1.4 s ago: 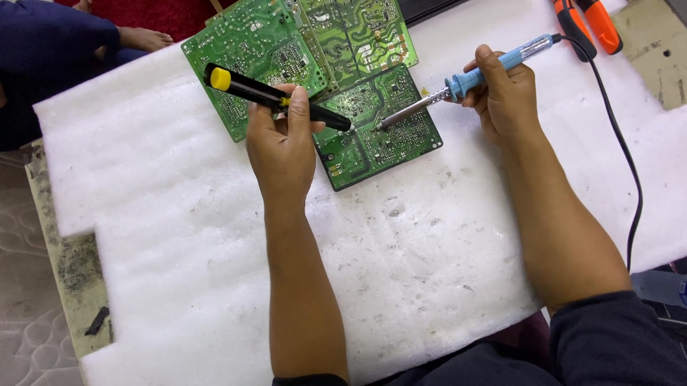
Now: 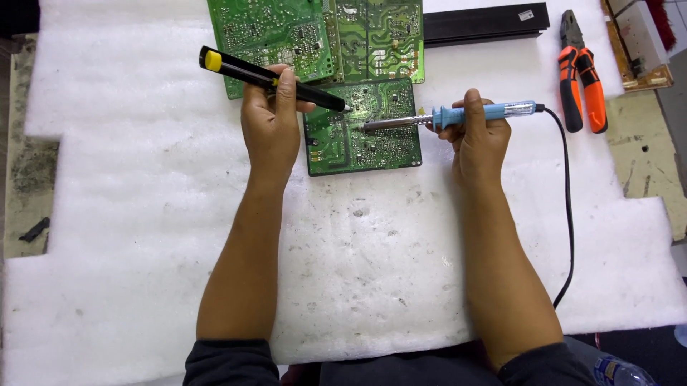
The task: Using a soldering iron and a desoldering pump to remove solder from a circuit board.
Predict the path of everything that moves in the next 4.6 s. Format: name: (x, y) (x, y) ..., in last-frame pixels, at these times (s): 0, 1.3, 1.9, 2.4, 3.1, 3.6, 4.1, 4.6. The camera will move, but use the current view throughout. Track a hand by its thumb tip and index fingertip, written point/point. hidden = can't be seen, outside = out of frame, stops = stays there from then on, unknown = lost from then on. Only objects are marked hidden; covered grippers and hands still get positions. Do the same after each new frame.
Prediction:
black and yellow desoldering pump: (275, 81) (272, 82) (269, 82) (269, 87) (251, 85) (251, 84) (250, 85) (248, 55)
left hand: (286, 74)/(287, 69) (283, 76)/(287, 72) (280, 78)/(284, 72) (279, 81)/(286, 75) (257, 76)/(265, 71) (254, 76)/(262, 70) (251, 76)/(260, 69) (253, 43)/(262, 44)

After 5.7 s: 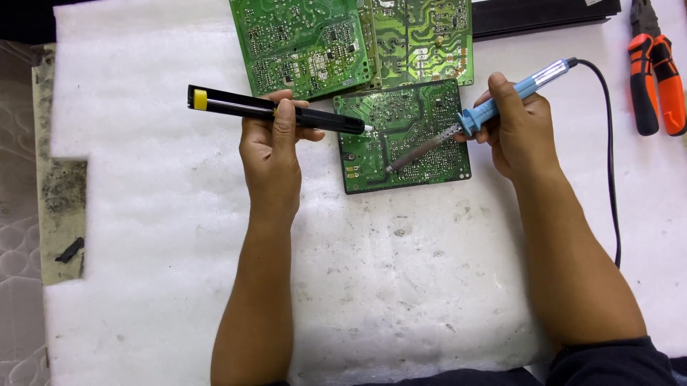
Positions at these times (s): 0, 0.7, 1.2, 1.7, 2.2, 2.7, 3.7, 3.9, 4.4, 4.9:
black and yellow desoldering pump: (279, 112) (288, 116) (286, 116) (287, 115) (291, 116) (289, 115) (285, 116) (283, 116) (285, 115) (297, 118)
blue-handled soldering iron: (480, 116) (491, 120) (486, 114) (489, 126) (493, 122) (496, 120) (494, 130) (495, 115) (492, 116) (518, 105)
left hand: (284, 104)/(289, 96) (299, 112)/(303, 103) (297, 111)/(301, 101) (298, 111)/(302, 102) (304, 113)/(307, 103) (302, 113)/(305, 103) (301, 113)/(303, 103) (301, 113)/(301, 104) (303, 112)/(302, 102) (314, 116)/(314, 105)
right hand: (494, 76)/(477, 108) (512, 76)/(494, 109) (506, 73)/(489, 105) (503, 82)/(488, 115) (520, 77)/(495, 111) (524, 77)/(498, 107) (516, 83)/(494, 114) (528, 77)/(501, 106) (521, 80)/(496, 104) (553, 68)/(525, 96)

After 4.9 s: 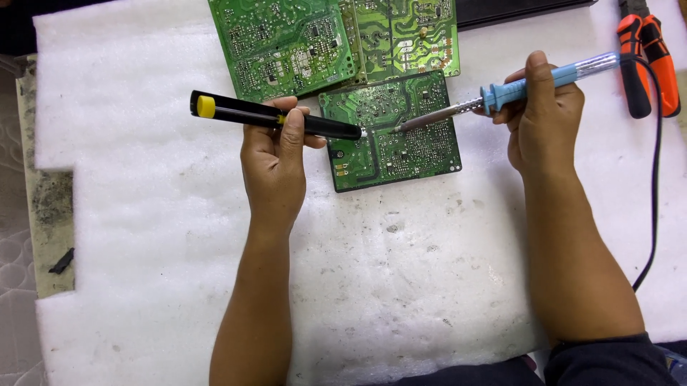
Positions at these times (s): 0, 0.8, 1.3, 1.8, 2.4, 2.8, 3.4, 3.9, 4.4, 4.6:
black and yellow desoldering pump: (278, 118) (261, 115) (272, 117) (276, 118) (283, 118) (283, 117) (280, 118) (289, 118) stops
blue-handled soldering iron: (505, 94) (479, 94) (505, 84) (498, 89) (498, 87) (503, 87) (539, 76) (532, 78) (539, 79) (539, 77)
left hand: (295, 115)/(295, 104) (275, 110)/(275, 100) (288, 111)/(286, 100) (293, 112)/(291, 101) (300, 113)/(298, 100) (300, 112)/(299, 99) (296, 113)/(294, 101) (307, 114)/(303, 102) stops
right hand: (537, 54)/(511, 85) (510, 58)/(485, 83) (545, 49)/(514, 74) (521, 55)/(509, 77) (525, 53)/(507, 76) (532, 51)/(513, 76) (584, 41)/(551, 64) (570, 44)/(542, 68) (578, 44)/(551, 67) (579, 41)/(551, 65)

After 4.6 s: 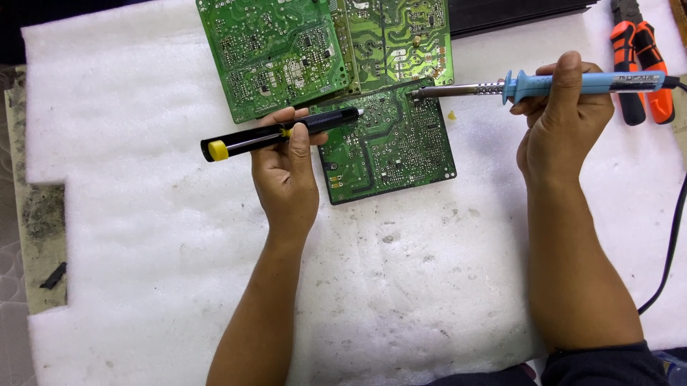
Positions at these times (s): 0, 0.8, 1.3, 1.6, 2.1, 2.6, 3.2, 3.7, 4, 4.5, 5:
black and yellow desoldering pump: (281, 132) (281, 132) (267, 130) (248, 130) (253, 128) (239, 129) (250, 130) stops
blue-handled soldering iron: (532, 88) (530, 88) (504, 90) (496, 90) (506, 99) (505, 66) (476, 70) (476, 70) (476, 77) (469, 79) (461, 84)
left hand: (300, 130)/(295, 115) (299, 130)/(295, 115) (283, 127)/(279, 113) (264, 123)/(260, 112) (269, 124)/(266, 111) (254, 122)/(252, 111) (271, 126)/(264, 112) stops
right hand: (572, 54)/(544, 76) (569, 54)/(542, 75) (538, 60)/(516, 78) (531, 62)/(509, 79) (527, 70)/(517, 88) (534, 22)/(508, 51) (491, 34)/(480, 57) (499, 32)/(479, 59) (494, 39)/(476, 65) (490, 43)/(470, 68) (483, 47)/(462, 72)

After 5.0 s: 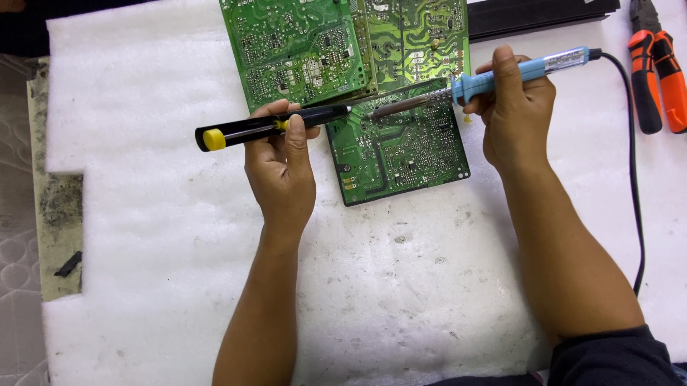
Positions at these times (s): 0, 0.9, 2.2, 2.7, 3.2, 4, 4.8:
black and yellow desoldering pump: (273, 124) (268, 123) (293, 117) (299, 120) (306, 124) stops
blue-handled soldering iron: (479, 85) (475, 85) (508, 82) (520, 81) (538, 79) stops
left hand: (294, 122)/(289, 107) (290, 118)/(283, 105) (262, 118)/(279, 109) (277, 118)/(292, 109) (291, 118)/(302, 109) (297, 118)/(306, 109) (299, 119)/(308, 111)
right hand: (502, 49)/(480, 73) (503, 48)/(480, 74) (532, 43)/(513, 69) (548, 39)/(526, 68) (564, 37)/(542, 65) stops

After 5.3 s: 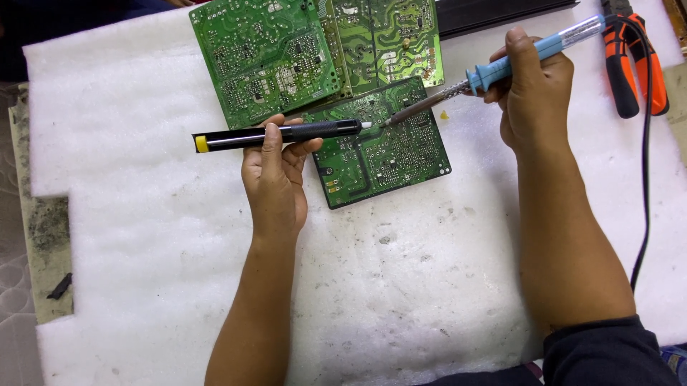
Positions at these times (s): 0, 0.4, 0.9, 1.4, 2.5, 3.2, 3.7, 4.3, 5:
black and yellow desoldering pump: (281, 134) (272, 134) (267, 135) (268, 136) (267, 135) (252, 134) (255, 134) stops
blue-handled soldering iron: (494, 73) (497, 67) (496, 68) (501, 69) (488, 71) (498, 70) (472, 77) (489, 72) (480, 75)
left hand: (272, 128)/(281, 119) (268, 129)/(273, 119) (272, 129)/(274, 119) (272, 129)/(273, 120) (273, 130)/(274, 119) (256, 127)/(260, 118) (262, 128)/(264, 117) stops
right hand: (515, 28)/(496, 60) (525, 22)/(501, 54) (521, 25)/(499, 54) (525, 25)/(503, 54) (511, 28)/(491, 58) (525, 26)/(502, 57) (495, 37)/(476, 65) (513, 29)/(495, 59) (500, 33)/(482, 63)

